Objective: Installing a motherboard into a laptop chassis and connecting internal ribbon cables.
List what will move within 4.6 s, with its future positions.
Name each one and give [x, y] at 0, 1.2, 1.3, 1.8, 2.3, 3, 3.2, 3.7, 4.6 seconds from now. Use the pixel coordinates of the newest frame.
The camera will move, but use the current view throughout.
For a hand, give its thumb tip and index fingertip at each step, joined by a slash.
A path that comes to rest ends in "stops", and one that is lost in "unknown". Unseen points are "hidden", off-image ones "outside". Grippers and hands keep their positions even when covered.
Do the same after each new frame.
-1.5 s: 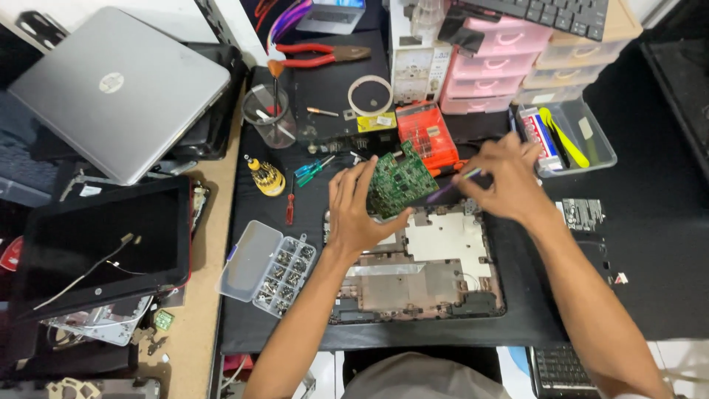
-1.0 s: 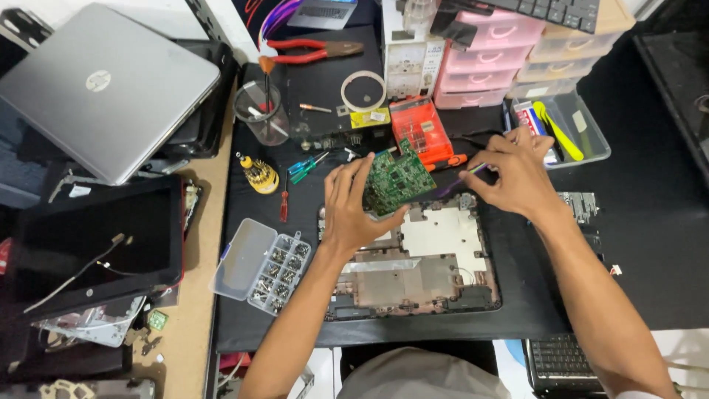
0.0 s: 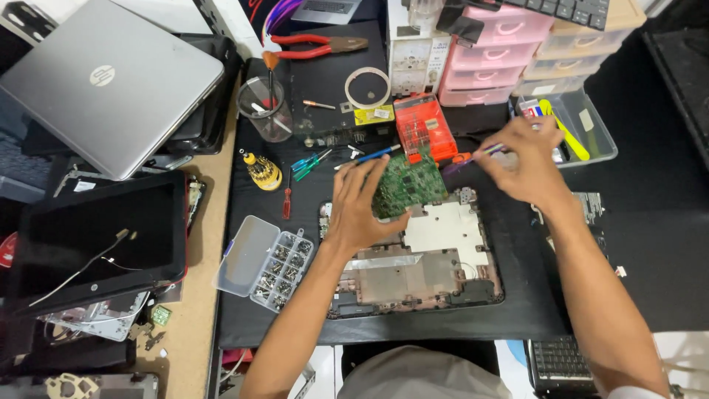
green laptop motherboard: [403, 184] [417, 209] [417, 208] [411, 176] [401, 184] [410, 219] stops
purple toothbrush: [476, 156] [481, 186] [476, 193] [497, 169] [468, 218] [474, 209] [465, 213] [459, 211] [461, 219]
left hand: [410, 210]/[390, 156] [416, 241]/[419, 207] [417, 241]/[418, 214] [414, 214]/[392, 166] [411, 221]/[384, 168] [411, 252]/[408, 224] stops
right hand: [478, 159]/[483, 152] [464, 194]/[481, 190] [463, 200]/[479, 194] [513, 151]/[502, 169] [448, 189]/[461, 205] [464, 203]/[488, 199] [456, 214]/[473, 207] [451, 208]/[469, 202] [451, 214]/[468, 205]

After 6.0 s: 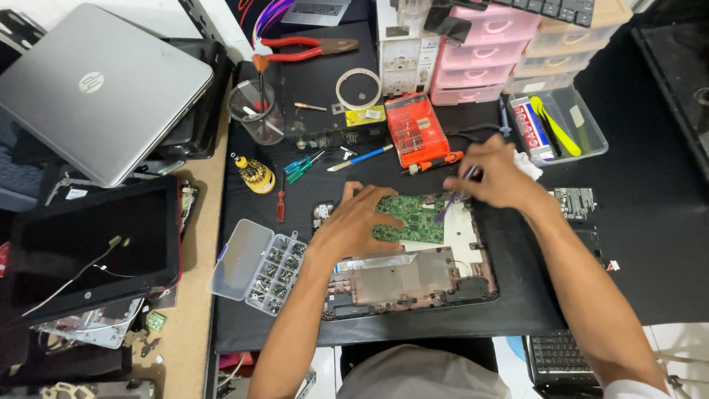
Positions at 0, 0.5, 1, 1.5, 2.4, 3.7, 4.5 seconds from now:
purple toothbrush: [456, 190] [464, 177] [454, 186] [452, 185] [449, 190] [451, 191] [429, 212]
right hand: [449, 188]/[465, 184] [456, 174]/[474, 172] [446, 178]/[464, 177] [445, 179]/[461, 175] [441, 185]/[459, 179] [441, 188]/[458, 181] [420, 208]/[436, 198]

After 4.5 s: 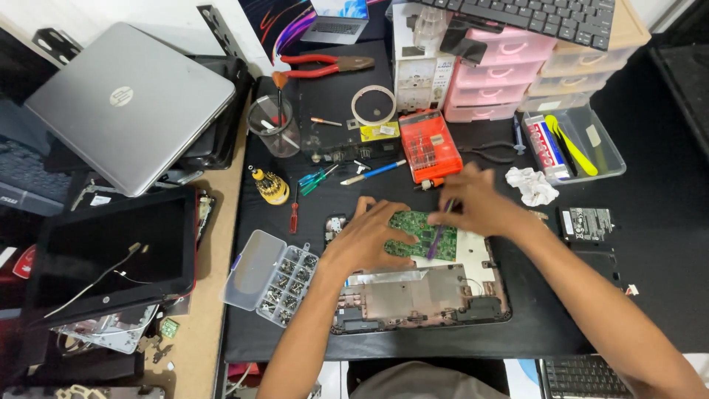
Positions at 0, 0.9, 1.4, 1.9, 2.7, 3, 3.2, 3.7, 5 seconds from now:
purple toothbrush: [441, 228] [447, 196] [456, 183] [452, 182] [440, 188] [438, 198] [444, 186] [443, 185] [443, 202]
right hand: [432, 224]/[448, 214] [438, 194]/[456, 188] [450, 175]/[469, 173] [449, 176]/[467, 173] [439, 183]/[451, 178] [432, 194]/[444, 190] [441, 178]/[455, 174] [442, 179]/[452, 173] [442, 194]/[457, 193]

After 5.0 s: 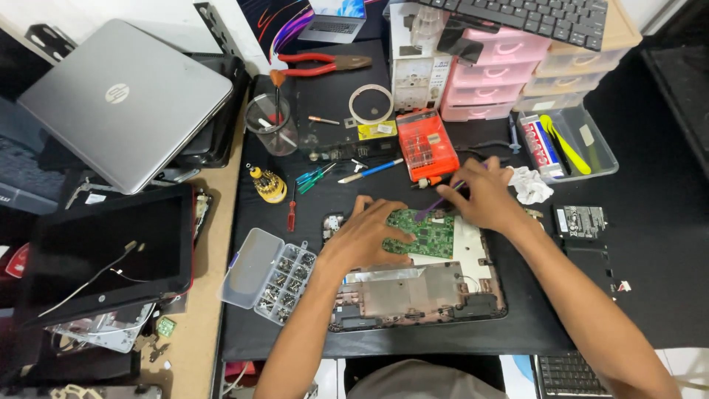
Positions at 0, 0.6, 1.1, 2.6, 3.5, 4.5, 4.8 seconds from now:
purple toothbrush: [441, 201] [449, 200] [434, 191] [417, 200] [413, 227] [419, 211] [416, 218]
left hand: [408, 264]/[409, 245] [409, 264]/[409, 246] [409, 264]/[408, 244] [407, 265]/[407, 245] [395, 264]/[392, 210] stops
right hand: [440, 193]/[455, 192] [446, 193]/[461, 193] [433, 186]/[446, 183] [411, 194]/[424, 189] [406, 217]/[418, 216] [414, 202]/[425, 196] [412, 211]/[421, 205]

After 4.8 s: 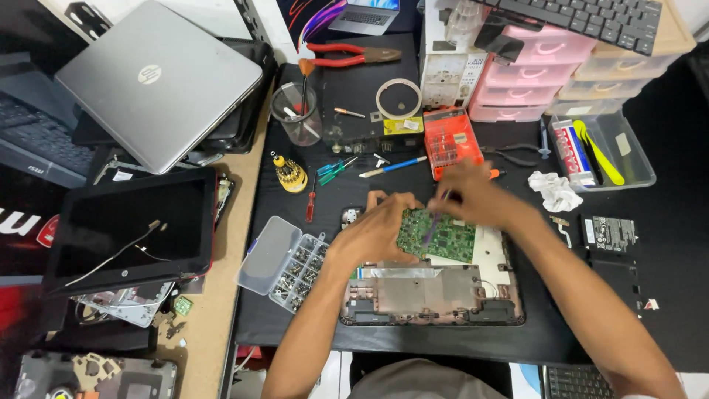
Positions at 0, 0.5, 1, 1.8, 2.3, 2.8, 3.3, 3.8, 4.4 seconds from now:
purple toothbrush: [436, 217] [441, 196] [433, 202] [437, 201] [439, 205] [448, 196] [438, 216] [453, 190] [449, 186]
left hand: [412, 261]/[410, 211] [413, 260]/[411, 209] [413, 258]/[409, 195] [410, 258]/[405, 189] [414, 262]/[411, 203] [415, 261]/[410, 204] [412, 261]/[408, 209] [414, 262]/[409, 210] [412, 260]/[408, 202]
right hand: [433, 210]/[442, 205] [437, 190]/[451, 187] [428, 196]/[440, 190] [431, 191]/[445, 188] [434, 198]/[447, 195] [445, 188]/[457, 186] [434, 206]/[447, 201] [452, 183]/[465, 178] [446, 179]/[461, 175]

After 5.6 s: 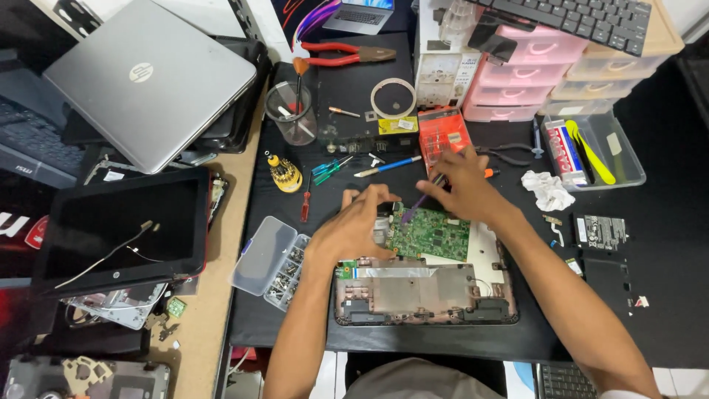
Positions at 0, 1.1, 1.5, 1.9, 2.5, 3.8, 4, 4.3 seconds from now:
purple toothbrush: [424, 196] [402, 218] [421, 191] [410, 209] [419, 192] [418, 208] [423, 196] [425, 205]
right hand: [419, 187]/[434, 183] [398, 209]/[413, 204] [415, 184]/[429, 183] [406, 197]/[421, 197] [415, 184]/[429, 185] [414, 203]/[427, 203] [417, 192]/[434, 194] [422, 201]/[437, 198]

